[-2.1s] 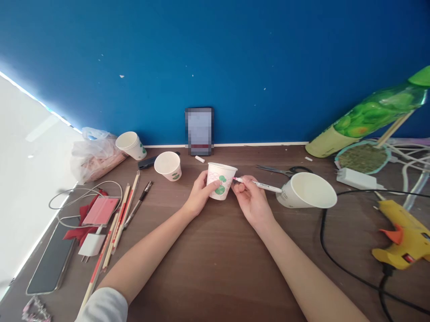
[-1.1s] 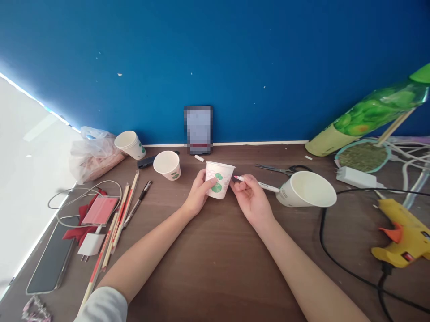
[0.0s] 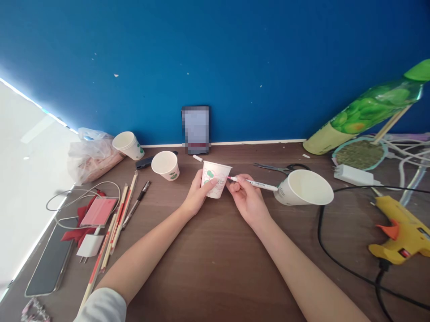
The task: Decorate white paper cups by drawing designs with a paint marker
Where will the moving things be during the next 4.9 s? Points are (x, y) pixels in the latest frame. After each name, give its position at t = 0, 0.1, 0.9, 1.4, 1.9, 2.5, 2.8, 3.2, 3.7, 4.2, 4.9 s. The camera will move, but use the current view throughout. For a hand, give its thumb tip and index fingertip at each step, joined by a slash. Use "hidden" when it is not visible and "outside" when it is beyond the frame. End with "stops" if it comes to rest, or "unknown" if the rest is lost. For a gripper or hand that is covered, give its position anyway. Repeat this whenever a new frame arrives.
left hand: (217, 177)/(214, 172) (217, 177)/(214, 172) (217, 177)/(214, 171) (216, 177)/(214, 171) (205, 171)/(211, 170) (206, 172)/(213, 170) (213, 176)/(216, 175) (215, 177)/(217, 176) (216, 177)/(217, 176) (214, 175)/(217, 177) (212, 174)/(217, 175)

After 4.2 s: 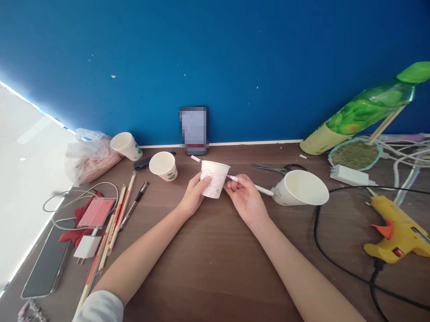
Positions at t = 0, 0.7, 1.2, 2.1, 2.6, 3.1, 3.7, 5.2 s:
left hand: (211, 176)/(215, 177) (209, 174)/(215, 175) (208, 173)/(215, 175) (208, 174)/(214, 176) (215, 179)/(213, 175) (215, 179)/(213, 175) (213, 178)/(213, 175) (222, 183)/(204, 170)

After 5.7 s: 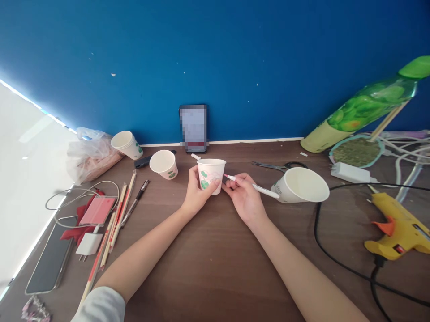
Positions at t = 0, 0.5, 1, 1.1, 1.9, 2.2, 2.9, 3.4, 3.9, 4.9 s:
left hand: (221, 179)/(203, 168) (220, 180)/(204, 168) (219, 180)/(207, 168) (221, 180)/(207, 166) (223, 182)/(206, 165) (223, 182)/(206, 165) (217, 176)/(198, 158) (215, 181)/(202, 165) (216, 180)/(211, 169) (226, 183)/(211, 169)

